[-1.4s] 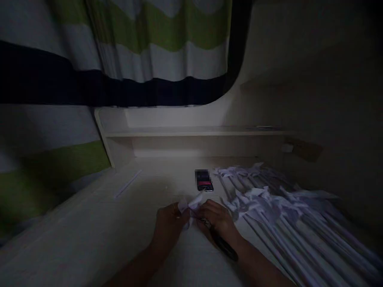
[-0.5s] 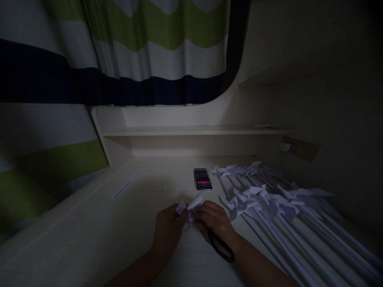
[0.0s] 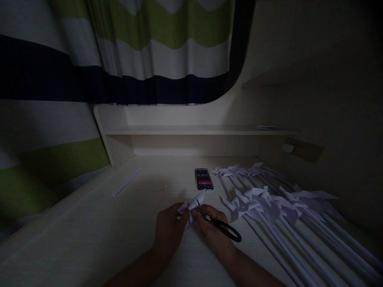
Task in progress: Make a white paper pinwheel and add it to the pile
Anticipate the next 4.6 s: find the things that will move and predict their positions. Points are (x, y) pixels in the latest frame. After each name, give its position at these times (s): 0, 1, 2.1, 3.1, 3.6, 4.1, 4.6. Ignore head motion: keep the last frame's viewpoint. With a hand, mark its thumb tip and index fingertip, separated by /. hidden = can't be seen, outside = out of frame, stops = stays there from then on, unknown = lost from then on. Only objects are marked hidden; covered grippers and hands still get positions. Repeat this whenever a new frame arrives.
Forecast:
white paper pinwheel head: (191, 207) (191, 205) (175, 195) (129, 184) (133, 184) (155, 191) (181, 200)
black-handled scissors: (215, 223) (213, 225) (216, 215) (185, 202) stops
small pin: (166, 187) (166, 187) (166, 187) (166, 187) (163, 186) (174, 192) (197, 203)
left hand: (187, 210)/(191, 210) (188, 208)/(192, 206) (174, 196)/(173, 201) (132, 184)/(131, 191) (133, 185)/(135, 190) unknown
right hand: (195, 210)/(196, 220) (194, 210)/(195, 219) (199, 205)/(200, 211) (177, 204)/(178, 198) (159, 193)/(160, 188) (173, 195)/(174, 196) (201, 209)/(199, 211)

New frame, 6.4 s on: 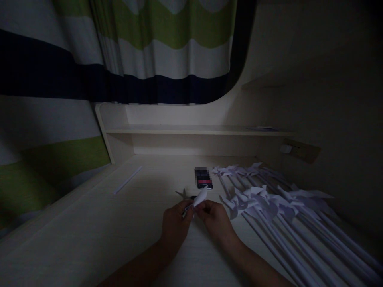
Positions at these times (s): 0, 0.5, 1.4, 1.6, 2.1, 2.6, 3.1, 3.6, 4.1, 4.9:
white paper pinwheel head: (196, 201) (195, 201) (189, 199) (188, 199) (191, 201) (191, 201) (192, 200) (192, 198) (195, 199) (197, 199)
left hand: (192, 207)/(195, 202) (191, 206)/(196, 202) (188, 202)/(189, 207) (188, 202)/(189, 205) (192, 206)/(191, 211) (194, 204)/(192, 209) (194, 204)/(192, 207) (193, 200)/(192, 199) (197, 208)/(197, 204) (196, 206)/(192, 206)
right hand: (197, 209)/(195, 212) (199, 216)/(191, 210) (194, 207)/(195, 202) (196, 208)/(194, 205) (197, 207)/(195, 209) (198, 206)/(195, 210) (199, 206)/(195, 208) (200, 203)/(200, 193) (206, 197)/(204, 192) (204, 199)/(203, 192)

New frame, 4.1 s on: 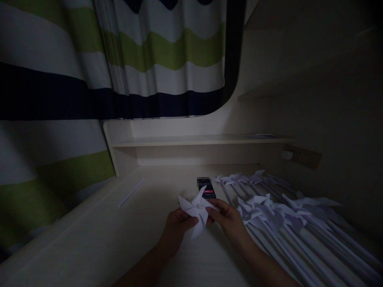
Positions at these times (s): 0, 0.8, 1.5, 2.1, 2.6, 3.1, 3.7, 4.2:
left hand: (198, 219)/(199, 216) (198, 218)/(194, 218) (198, 214)/(196, 214) (198, 218)/(196, 220) (200, 221)/(199, 222) (200, 221)/(195, 205) (200, 226)/(201, 219) (199, 224)/(201, 223)
right hand: (207, 208)/(205, 203) (205, 211)/(204, 203) (207, 218)/(197, 210) (201, 218)/(201, 223) (202, 215)/(201, 222) (206, 213)/(207, 219) (206, 215)/(206, 220) (203, 218)/(205, 224)

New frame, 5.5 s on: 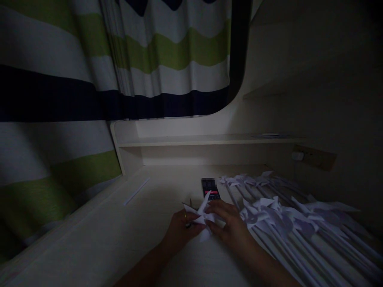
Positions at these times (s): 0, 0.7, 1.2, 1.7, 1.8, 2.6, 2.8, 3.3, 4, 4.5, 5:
white paper pinwheel head: (202, 215) (207, 210) (197, 218) (205, 211) (210, 206) (221, 210) (218, 211) (219, 214) (217, 215) (219, 216) (210, 217)
white rolled paper stick: (136, 192) (136, 192) (143, 188) (149, 184) (157, 183) (188, 232) (186, 240) (189, 242) (189, 245) (192, 246) (193, 252)
left hand: (204, 227)/(205, 223) (165, 198)/(163, 194) unknown
right hand: (209, 221)/(205, 212) (215, 212)/(211, 207) (209, 219)/(201, 210) (217, 216)/(210, 212) (221, 211)/(216, 207) (226, 210)/(227, 207) (222, 213)/(222, 209) (226, 213)/(225, 211) (224, 214)/(223, 212) (225, 218)/(223, 216) (219, 216)/(217, 217)

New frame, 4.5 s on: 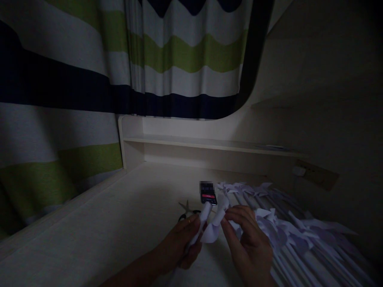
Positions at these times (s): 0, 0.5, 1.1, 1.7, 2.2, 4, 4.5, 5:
white paper pinwheel head: (217, 219) (207, 218) (200, 220) (200, 222) (202, 223) (178, 197) (201, 191) (241, 216)
white rolled paper stick: (191, 243) (190, 249) (184, 254) (186, 254) (190, 254) (184, 244) (213, 243) (267, 266)
left hand: (201, 218)/(206, 230) (199, 213)/(205, 225) (200, 210)/(207, 221) (201, 213)/(208, 221) (201, 214)/(207, 226) (182, 204)/(181, 210) (204, 224)/(208, 226) (212, 236)/(212, 235)
right hand: (223, 222)/(222, 220) (217, 220)/(215, 220) (213, 224)/(208, 221) (212, 226)/(208, 222) (212, 224)/(207, 223) (187, 251)/(183, 243) (212, 239)/(210, 240) (268, 268)/(262, 267)

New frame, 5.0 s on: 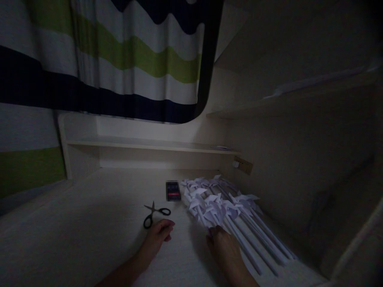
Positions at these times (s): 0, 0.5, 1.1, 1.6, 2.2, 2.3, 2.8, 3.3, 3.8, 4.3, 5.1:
white paper pinwheel head: (198, 205) (200, 209) (236, 194) (234, 201) (231, 200) stops
black-handled scissors: (154, 213) (154, 213) (154, 213) (154, 213) (154, 213) (154, 213) (154, 213) (152, 211) (141, 211) (138, 210) (137, 211)
white rolled paper stick: (212, 234) (212, 238) (256, 225) (253, 229) (249, 227) stops
smartphone with lit screen: (173, 191) (173, 191) (173, 191) (173, 191) (173, 191) (173, 191) (173, 191) (173, 191) (173, 191) (170, 190) (164, 213)
left hand: (174, 227)/(174, 226) (175, 230)/(175, 229) (175, 230)/(176, 230) (175, 229)/(175, 230) (174, 223)/(173, 229) (173, 222)/(172, 229) (159, 221)/(161, 210) (153, 220)/(156, 216) (146, 212)/(147, 208) (143, 209)/(144, 210) (138, 213)/(142, 210)
right hand: (213, 236)/(210, 237) (218, 245)/(214, 247) (254, 226)/(254, 233) (253, 230)/(251, 235) (250, 225)/(246, 226) (241, 225)/(238, 227) (176, 227)/(176, 229) (165, 229)/(164, 212) (162, 212)/(161, 207) (164, 195)/(172, 186) (162, 229)/(170, 211)

